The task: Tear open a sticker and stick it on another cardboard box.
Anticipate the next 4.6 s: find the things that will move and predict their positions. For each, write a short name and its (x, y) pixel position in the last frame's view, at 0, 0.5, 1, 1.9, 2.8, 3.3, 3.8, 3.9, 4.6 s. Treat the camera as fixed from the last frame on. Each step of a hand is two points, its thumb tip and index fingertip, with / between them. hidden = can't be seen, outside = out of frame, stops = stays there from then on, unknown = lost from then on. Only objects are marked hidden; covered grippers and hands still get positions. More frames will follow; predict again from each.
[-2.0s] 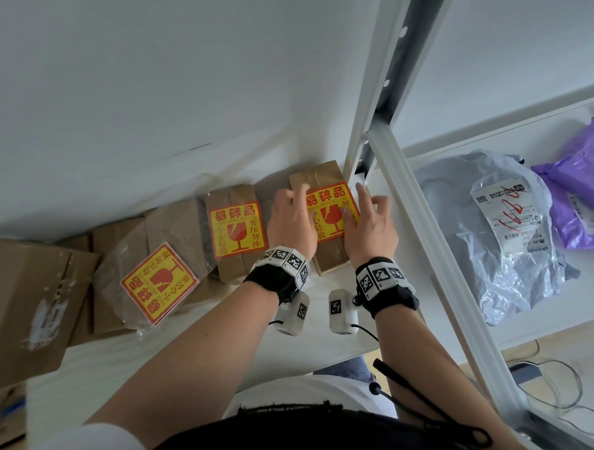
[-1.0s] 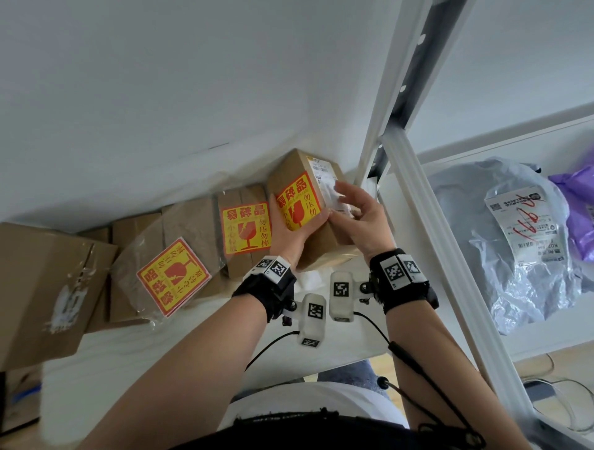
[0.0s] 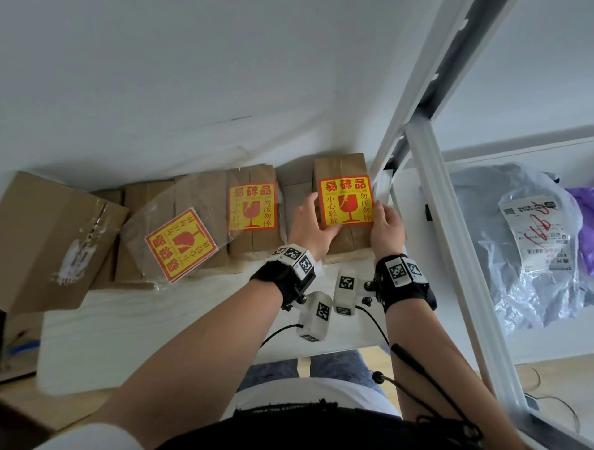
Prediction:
cardboard box with fragile label: (343, 204) (344, 205) (345, 204) (352, 208) (354, 204) (352, 198) (349, 201) (347, 199) (339, 225)
cardboard box with fragile label: (252, 212) (253, 206) (263, 206) (266, 213) (291, 205) (301, 205) (297, 206) (294, 206) (296, 228)
clear bag of fragile stickers: (181, 243) (181, 243) (181, 243) (181, 243) (181, 243) (181, 243) (181, 243) (181, 243) (197, 232)
left hand: (340, 223)/(315, 192) (289, 233)/(249, 203) (291, 235)/(250, 207) (299, 249)/(245, 210) (333, 234)/(269, 212) (316, 234)/(279, 215) (310, 235)/(269, 222) (304, 234)/(278, 220) (184, 233)/(150, 213)
right hand: (379, 203)/(371, 206) (339, 203)/(360, 191) (306, 227)/(310, 203) (316, 280)/(312, 269) (351, 223)/(379, 205) (352, 218)/(386, 204) (340, 220)/(373, 198) (337, 212)/(366, 186) (212, 211)/(233, 183)

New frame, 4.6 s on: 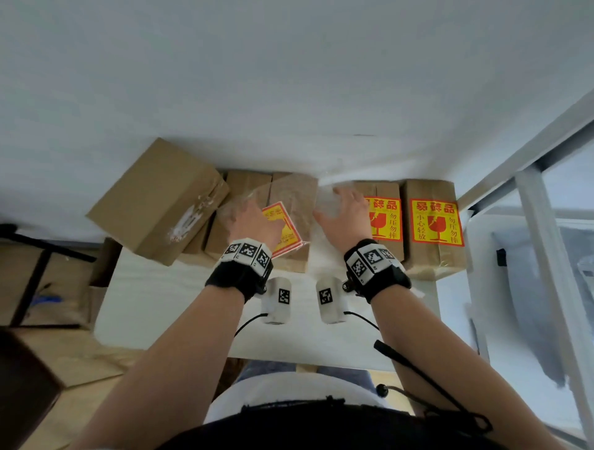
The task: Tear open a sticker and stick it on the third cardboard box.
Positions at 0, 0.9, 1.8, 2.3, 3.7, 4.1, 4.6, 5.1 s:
small taped cardboard box: (292, 218) (292, 218) (292, 218) (292, 218) (292, 218) (291, 221) (293, 216) (307, 227)
clear bag of fragile stickers: (277, 225) (370, 200) (424, 207) (429, 208) (403, 218) (386, 216) stops
yellow and red fragile sticker: hidden hidden hidden (424, 206) (443, 184) (334, 190) (322, 213) (363, 214)
left hand: (282, 223)/(253, 198) (351, 200)/(334, 199) (376, 208)/(377, 186) (380, 212)/(373, 194) (351, 214)/(329, 195) (294, 226)/(263, 198) (321, 257)/(295, 212) (321, 255)/(289, 226)
right hand: (315, 209)/(335, 189) (425, 183)/(415, 189) (429, 208)/(440, 231) (446, 226)/(440, 234) (477, 186)/(465, 209) (357, 189)/(346, 203) (339, 217)/(328, 222) (377, 225)/(368, 222)

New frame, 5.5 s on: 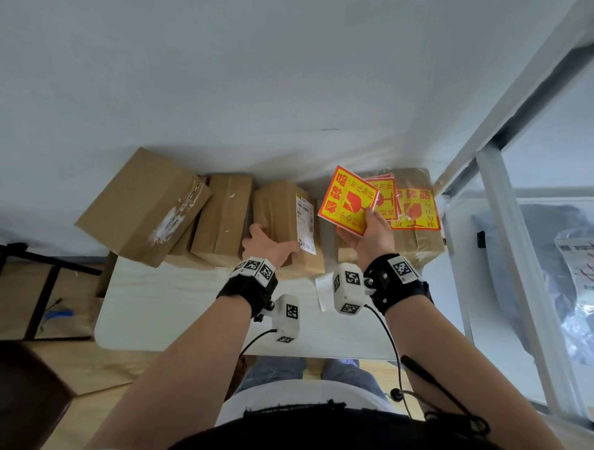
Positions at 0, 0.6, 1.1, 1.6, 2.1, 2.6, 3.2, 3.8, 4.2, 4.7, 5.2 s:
yellow and red fragile sticker: (349, 200) (323, 205) (307, 216) (322, 196) (299, 212) (297, 226) (316, 207) (404, 178) (380, 186) (349, 207) (331, 210)
white sticker backing paper: hidden hidden hidden hidden hidden hidden (308, 216) (314, 242) (355, 258) (379, 273) (379, 273)
left hand: (298, 249)/(260, 229) (277, 224)/(290, 216) (276, 211)/(280, 197) (298, 225)/(301, 224) (292, 203)/(297, 208) (295, 202)/(299, 208) (296, 211)/(299, 218) (293, 245)/(296, 252) (345, 271)/(344, 270) (341, 262)/(343, 257) (327, 213)/(318, 212)
right hand: (364, 210)/(357, 209) (341, 209)/(337, 208) (325, 215)/(329, 210) (340, 199)/(345, 197) (299, 203)/(296, 201) (301, 203)/(298, 203) (329, 193)/(324, 198) (438, 187)/(427, 189) (410, 192)/(399, 197) (377, 210)/(376, 211) (331, 236)/(346, 201)

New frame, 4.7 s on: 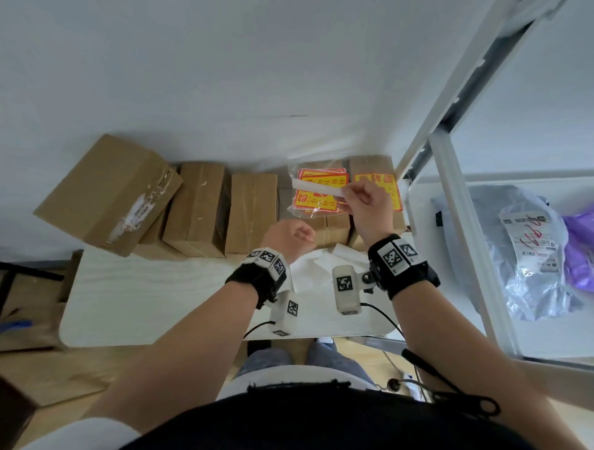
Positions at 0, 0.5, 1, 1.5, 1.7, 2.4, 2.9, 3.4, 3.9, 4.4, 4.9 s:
yellow and red fragile sticker: (317, 188) (299, 191) (260, 191) (241, 200) (239, 202) (242, 203) (239, 203) (239, 205) (243, 204) (244, 204) (264, 194)
left hand: (313, 242)/(314, 238) (297, 194)/(289, 195) (251, 203)/(253, 192) (232, 211)/(222, 204) (225, 216)/(228, 207) (224, 210)/(230, 200) (221, 213)/(228, 204) (219, 211)/(227, 203) (237, 213)/(238, 192) (252, 218)/(237, 192) (263, 213)/(237, 187)
right hand: (344, 191)/(342, 191) (302, 216)/(315, 183) (270, 196)/(290, 181) (272, 203)/(272, 195) (270, 207)/(266, 205) (273, 209)/(269, 203) (271, 207)/(266, 201) (270, 208)/(265, 204) (263, 217)/(266, 195) (247, 218)/(263, 194) (284, 212)/(282, 179)

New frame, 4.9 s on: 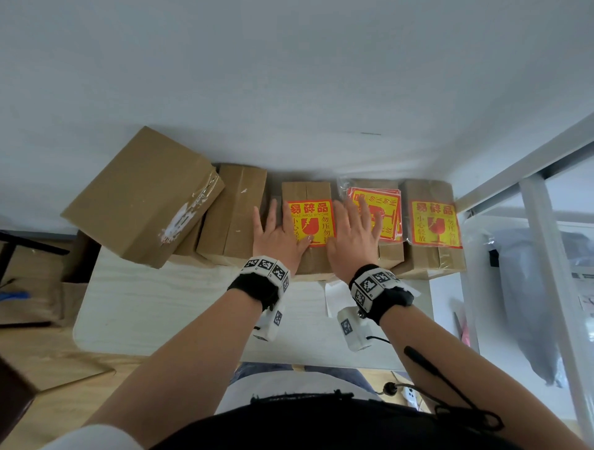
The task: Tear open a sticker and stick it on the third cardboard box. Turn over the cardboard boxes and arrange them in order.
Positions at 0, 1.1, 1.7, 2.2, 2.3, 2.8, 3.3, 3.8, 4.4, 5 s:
small taped cardboard box: (309, 229) (334, 224) (323, 217) stops
cardboard box with torn tape and shipping label: (144, 197) (144, 197) (151, 190) (149, 189) (154, 188) (142, 166) (187, 147) (269, 185) (311, 205) (287, 215)
left hand: (311, 233)/(284, 200) (326, 226)/(302, 196) (207, 189)/(132, 145) (173, 215)/(111, 170) (171, 214)/(111, 172) (157, 202)/(59, 140) (166, 159)/(127, 130) (247, 193)/(240, 172) (288, 201)/(270, 193) (272, 209)/(267, 206)
right hand: (336, 237)/(337, 200) (355, 242)/(357, 227) (265, 206)/(272, 170) (213, 217)/(224, 184) (197, 217)/(211, 186) (183, 207)/(172, 161) (243, 166)/(263, 143) (312, 194)/(317, 167) (335, 203)/(342, 187) (280, 242)/(313, 196)

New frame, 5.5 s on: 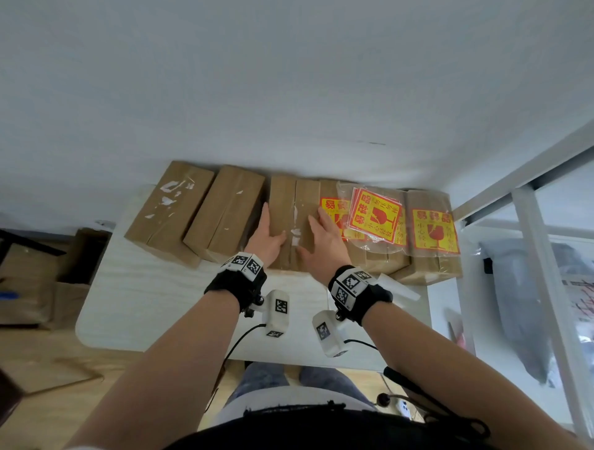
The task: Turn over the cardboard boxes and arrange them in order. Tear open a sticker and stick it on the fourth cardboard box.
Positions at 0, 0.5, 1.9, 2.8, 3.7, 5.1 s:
clear bag of fragile stickers: (376, 215) (376, 215) (379, 214) (374, 203) (408, 224) (408, 224)
yellow and red fragile sticker: hidden hidden hidden (417, 207) (413, 186) (393, 219)
left hand: (285, 231)/(263, 201) (289, 228)/(275, 197) (363, 209)/(358, 203) (351, 205)/(341, 195) (373, 180)/(364, 184) (379, 204)/(384, 206)
right hand: (301, 244)/(313, 214) (327, 239)/(318, 221) (412, 228)/(405, 225) (440, 200)/(433, 207) (443, 178)/(438, 177) (390, 198)/(395, 196)

